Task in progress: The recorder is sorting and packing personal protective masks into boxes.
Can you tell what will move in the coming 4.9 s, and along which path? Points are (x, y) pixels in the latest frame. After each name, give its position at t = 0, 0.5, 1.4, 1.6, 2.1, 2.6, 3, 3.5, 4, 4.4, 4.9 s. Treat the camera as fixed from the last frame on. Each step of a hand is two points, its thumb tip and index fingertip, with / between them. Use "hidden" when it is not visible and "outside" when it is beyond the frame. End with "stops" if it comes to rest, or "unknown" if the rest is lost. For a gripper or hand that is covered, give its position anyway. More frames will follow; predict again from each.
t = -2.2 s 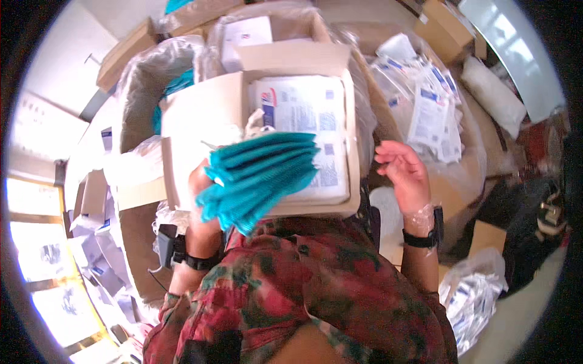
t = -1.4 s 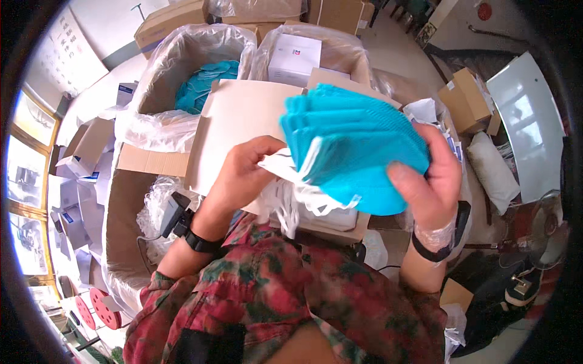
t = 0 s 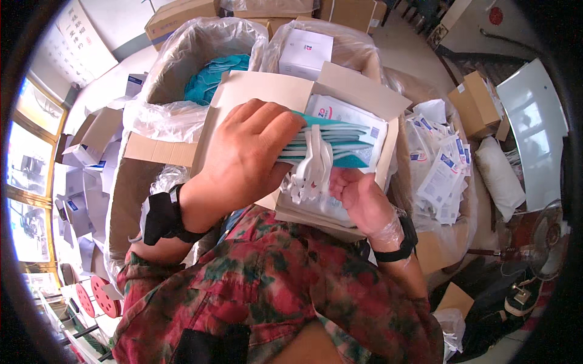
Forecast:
stack of teal folded masks: (314, 141) (309, 148) (305, 234) (311, 230) (282, 252) (172, 149) (300, 119) (303, 125) (304, 137) (305, 219) (217, 154)
bundle of white ear straps: (310, 173) (314, 175) (317, 243) (323, 257) (370, 303) (463, 220) (356, 162) (334, 174) (336, 184) (331, 257) (460, 237)
left hand: (279, 156)/(299, 126) (281, 161)/(295, 134) (295, 240)/(306, 218) (278, 251)/(289, 238) (245, 277)/(243, 272) (165, 178)/(155, 156) (271, 154)/(273, 132) (277, 155)/(284, 133) (281, 168)/(287, 143) (298, 231)/(317, 209) (202, 185)/(198, 175)
right hand: (351, 181)/(327, 159) (325, 199)/(318, 185) (339, 253)/(353, 239) (353, 270)/(372, 258) (393, 312)/(411, 301) (459, 223)/(451, 222) (378, 155)/(363, 149) (346, 164)/(334, 157) (336, 196)/(330, 186) (336, 277)/(332, 261) (452, 248)/(443, 246)

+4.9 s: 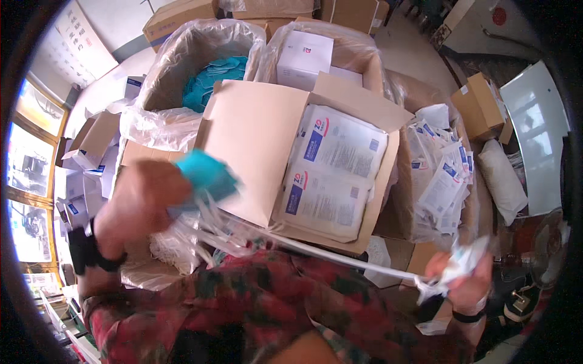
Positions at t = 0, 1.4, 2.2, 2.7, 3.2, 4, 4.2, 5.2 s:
stack of teal folded masks: (200, 180) (203, 178) (304, 149) (327, 232) (266, 161) (350, 166) (330, 191) (299, 263)
bundle of white ear straps: (458, 266) (440, 276) (315, 212) (308, 293) (415, 225) (391, 170) (368, 173) (337, 306)
left hand: (188, 214)/(182, 205) (184, 206)/(184, 191) (274, 177)/(279, 160) (292, 258)/(304, 239) (252, 187)/(234, 165) (291, 165)/(290, 120) (307, 188)/(339, 181) (282, 277)/(295, 258)
right hand: (448, 278)/(440, 272) (431, 299)/(424, 276) (310, 235)/(297, 223) (312, 322)/(299, 299) (415, 233)/(407, 213) (377, 180)/(355, 140) (362, 178)/(333, 142) (335, 341)/(314, 312)

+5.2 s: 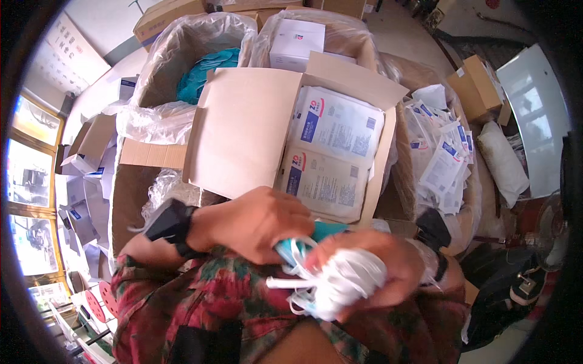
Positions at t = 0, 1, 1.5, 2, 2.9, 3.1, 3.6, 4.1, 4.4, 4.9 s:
stack of teal folded masks: (302, 240) (309, 147) (308, 233) (190, 149) (309, 113) (316, 181) (298, 253) (287, 249) (281, 246) (210, 161)
bundle of white ear straps: (342, 280) (314, 197) (336, 273) (463, 241) (348, 199) (363, 199) (394, 312) (418, 304) (433, 292) (444, 235)
left hand: (286, 255)/(299, 235) (275, 164)/(280, 156) (288, 249)/(304, 227) (183, 189)/(183, 176) (276, 139)/(283, 115) (300, 203)/(315, 173) (270, 277)/(269, 266) (261, 277)/(261, 261) (260, 274)/(260, 259) (205, 196)/(200, 169)
right hand: (340, 319)/(318, 286) (318, 219)/(311, 196) (338, 316)/(329, 291) (460, 270)/(442, 255) (340, 218)/(327, 187) (345, 239)/(344, 171) (385, 351)/(372, 309) (415, 344)/(414, 309) (419, 343)/(415, 316) (466, 220)/(436, 204)

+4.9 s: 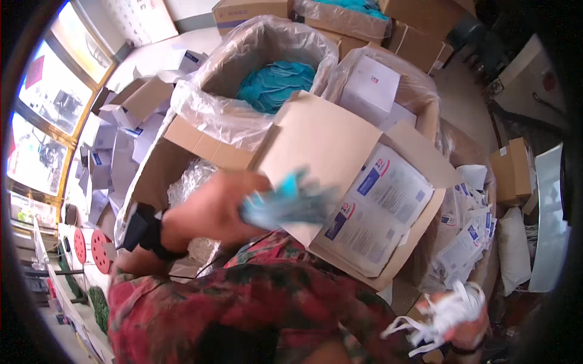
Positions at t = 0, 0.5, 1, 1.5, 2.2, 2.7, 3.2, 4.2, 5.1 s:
stack of teal folded masks: (287, 202) (266, 36) (277, 73) hidden hidden hidden hidden hidden hidden
bundle of white ear straps: (446, 314) (416, 271) (405, 232) (351, 214) (163, 171) hidden hidden hidden hidden
white printed mask packet: (363, 237) (363, 237) (363, 237) (363, 237) (363, 237) (363, 237) (363, 237) (375, 252) (358, 254)
left hand: (261, 224)/(264, 197) (267, 37)/(262, 41) (295, 106)/(295, 106) (343, 228)/(365, 186) (166, 173)/(165, 151) (213, 187)/(213, 172) (352, 247)/(353, 240) (372, 213)/(374, 207) (365, 198)/(359, 206)
right hand: (467, 308)/(448, 287) (421, 283)/(424, 250) (413, 228)/(405, 211) (343, 235)/(333, 210) (368, 249)/(362, 240) (373, 225)/(373, 221) (393, 187)/(402, 165) (378, 233)/(388, 218) (359, 257)/(363, 255)

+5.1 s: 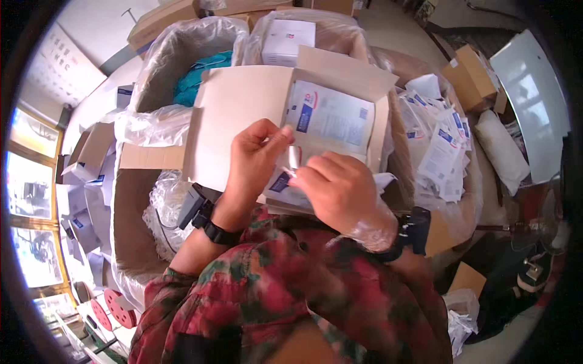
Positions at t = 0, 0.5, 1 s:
white printed mask packet: (305, 185) (306, 176) (322, 196)
left hand: (288, 129)/(288, 139) (256, 105)/(255, 120) (316, 172)/(311, 167)
right hand: (304, 185)/(307, 182) (335, 224)/(344, 212) (329, 175)/(331, 165)

